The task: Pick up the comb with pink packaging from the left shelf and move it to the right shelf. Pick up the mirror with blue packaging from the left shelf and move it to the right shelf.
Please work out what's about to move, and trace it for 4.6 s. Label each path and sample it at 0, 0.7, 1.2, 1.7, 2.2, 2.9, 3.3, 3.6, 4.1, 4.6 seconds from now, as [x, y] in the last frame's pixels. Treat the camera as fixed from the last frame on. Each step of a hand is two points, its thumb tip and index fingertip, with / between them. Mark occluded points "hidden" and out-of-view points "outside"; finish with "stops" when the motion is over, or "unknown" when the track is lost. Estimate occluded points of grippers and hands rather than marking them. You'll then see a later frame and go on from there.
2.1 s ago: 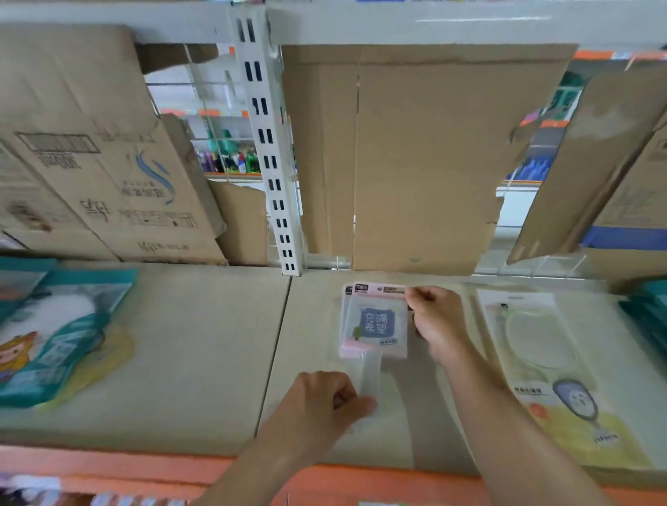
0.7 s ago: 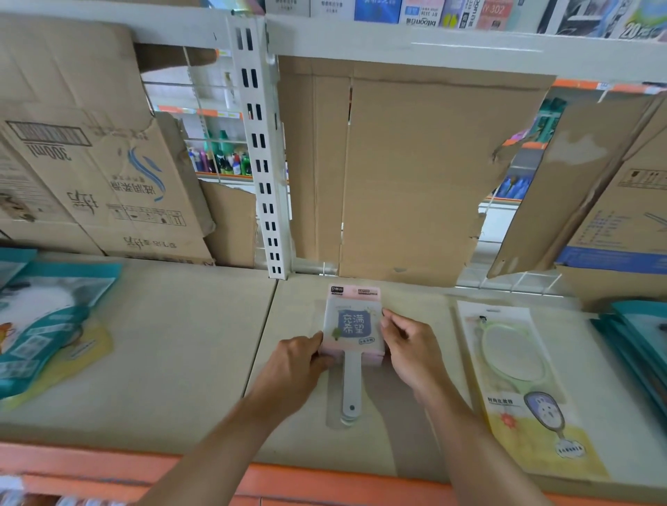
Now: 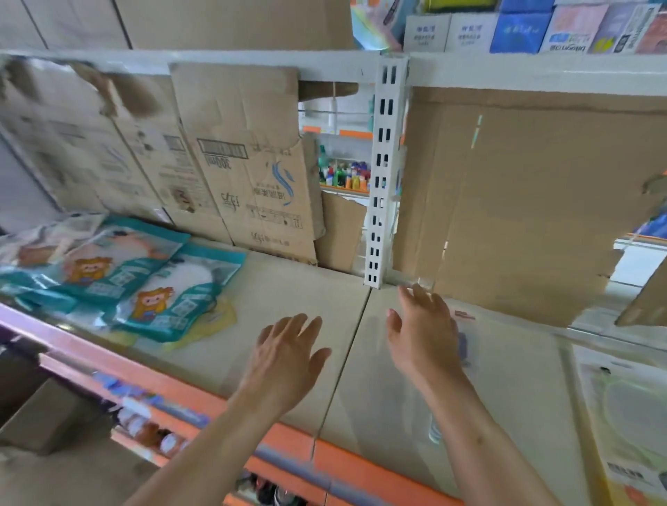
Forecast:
orange mirror in teal-blue packaging: [109, 261] [109, 261] [109, 261] [109, 261] [109, 261] [106, 262] [95, 265] [86, 272] [101, 312] [126, 370]
left hand: [326, 352]/[315, 337] [73, 359]/[83, 348] outside outside/[0, 306] [49, 261]/[56, 259] [51, 268]/[58, 260] [37, 277]/[28, 283] [36, 283]/[15, 285] [60, 297]/[50, 305] [102, 329]/[89, 335]
right hand: [392, 309]/[401, 287] [187, 314]/[207, 295] [127, 304]/[152, 286] [121, 262]/[145, 252] [165, 235]/[184, 229] [164, 223]/[173, 230] [163, 228]/[163, 236] [157, 243]/[154, 253] [166, 306]/[164, 312] [204, 399]/[163, 410]

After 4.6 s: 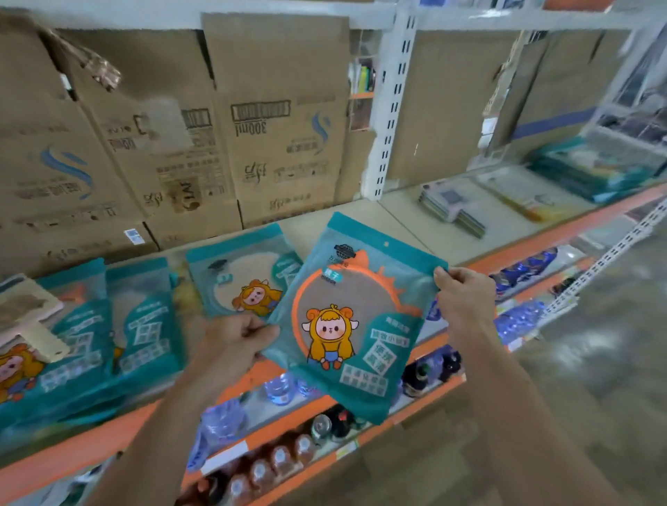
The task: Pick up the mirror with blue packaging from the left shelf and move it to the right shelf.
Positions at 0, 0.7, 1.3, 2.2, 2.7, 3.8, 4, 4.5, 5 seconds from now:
orange mirror in teal-blue packaging: [352, 315] [482, 296] [528, 267] [580, 243] [598, 234] [574, 192] [569, 187] [553, 187] [547, 188]
left hand: [276, 326]/[270, 339] [431, 295]/[427, 307] [484, 253]/[477, 265] [547, 230]/[551, 237] [584, 224]/[588, 232] [576, 180]/[580, 184] [581, 175]/[584, 174] [596, 175]/[586, 174] [616, 165]/[589, 173]
right hand: [436, 267]/[435, 283] [584, 261]/[580, 280] [627, 234]/[626, 248] outside outside [629, 143]/[628, 153] [615, 138]/[617, 147] [577, 135]/[573, 138] [571, 139]/[565, 137]

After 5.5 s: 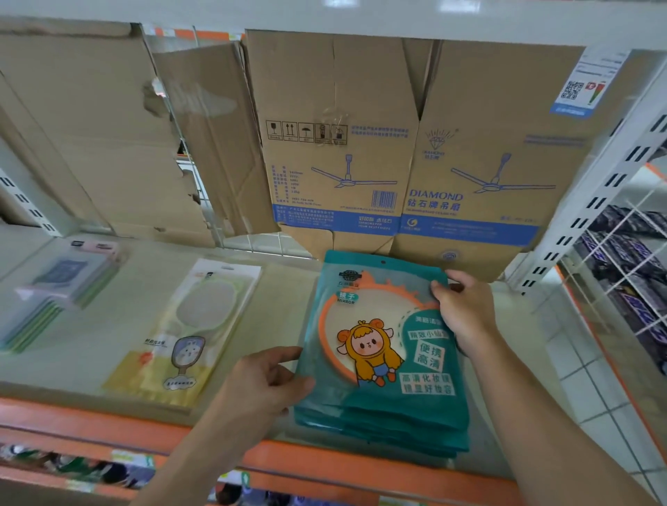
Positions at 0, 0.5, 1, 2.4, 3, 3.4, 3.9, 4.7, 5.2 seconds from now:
orange mirror in teal-blue packaging: [381, 336] [383, 346] [358, 322] stops
left hand: [319, 379]/[309, 350] [316, 395]/[328, 372] [300, 372]/[295, 338] outside outside outside outside outside outside
right hand: [429, 279]/[443, 267] [439, 288]/[451, 267] [420, 277]/[432, 252] outside/[47, 310] outside outside outside outside outside

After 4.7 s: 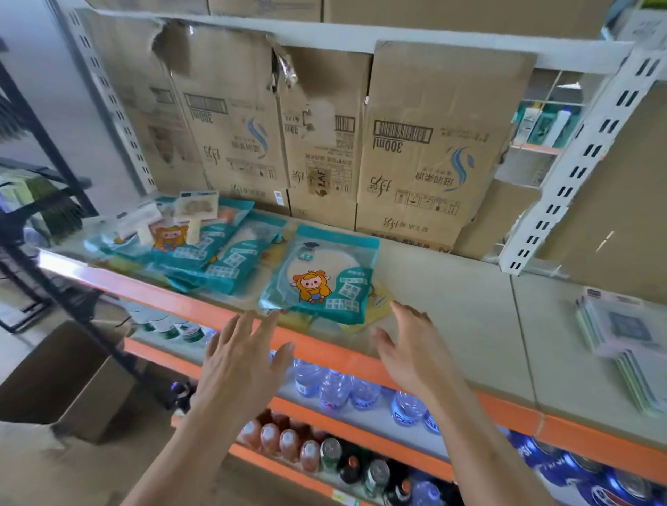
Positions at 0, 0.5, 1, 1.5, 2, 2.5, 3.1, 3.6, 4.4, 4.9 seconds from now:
white mirror in teal-blue packaging: [325, 275] [325, 275] [326, 278] [326, 284] [325, 282] [326, 279] [333, 275] [347, 289] [495, 415] outside
left hand: [292, 338]/[277, 306] [268, 296]/[256, 287] [278, 280]/[271, 278] [273, 287]/[269, 293] [273, 282]/[270, 288] [272, 288]/[268, 296] [271, 278]/[259, 290] [282, 278]/[271, 290] [407, 354]/[395, 361] [522, 432]/[511, 445]
right hand: [376, 322]/[388, 296] [363, 270]/[376, 262] [371, 240]/[385, 238] [367, 244]/[370, 253] [374, 246]/[378, 261] [375, 245]/[379, 258] [397, 244]/[397, 262] [428, 272]/[421, 289] [650, 465]/[628, 486] outside

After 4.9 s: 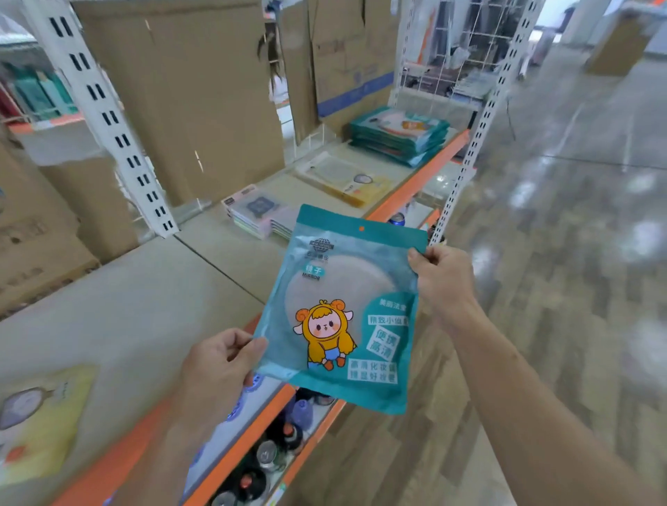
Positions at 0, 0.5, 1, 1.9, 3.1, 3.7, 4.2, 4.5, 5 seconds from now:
white mirror in teal-blue packaging: [342, 308] [386, 280] [406, 232] [440, 193] [413, 139] [397, 138] [388, 144] stops
left hand: [262, 339]/[262, 356] [325, 291]/[325, 304] [351, 227]/[351, 237] [412, 187]/[415, 195] [397, 140]/[401, 147] [399, 139]/[405, 144] [408, 135]/[414, 143] [408, 132]/[409, 144] [402, 134]/[406, 143]
right hand: [408, 251]/[412, 271] [453, 228]/[455, 243] [468, 186]/[466, 200] [492, 147]/[495, 156] [440, 90]/[441, 97] [405, 89]/[408, 99] [386, 103]/[385, 107] [385, 102]/[381, 106] [391, 94]/[386, 93]

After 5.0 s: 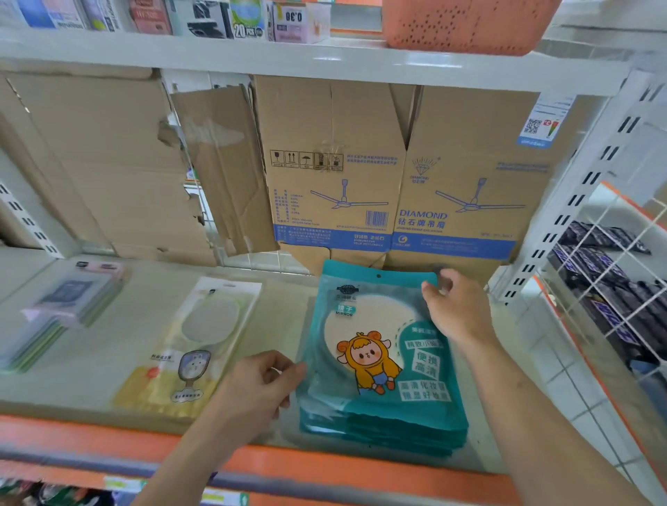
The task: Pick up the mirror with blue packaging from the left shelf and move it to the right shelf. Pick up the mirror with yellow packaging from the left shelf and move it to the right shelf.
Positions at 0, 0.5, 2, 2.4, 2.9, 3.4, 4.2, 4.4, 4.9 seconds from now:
white mirror in teal-blue packaging: [377, 342] [366, 332] [366, 332] hidden hidden hidden hidden hidden hidden
left hand: [303, 362]/[295, 382] [251, 348]/[248, 348] outside outside outside outside outside outside outside
right hand: [425, 277]/[438, 269] [361, 279]/[371, 258] outside outside outside outside outside outside outside

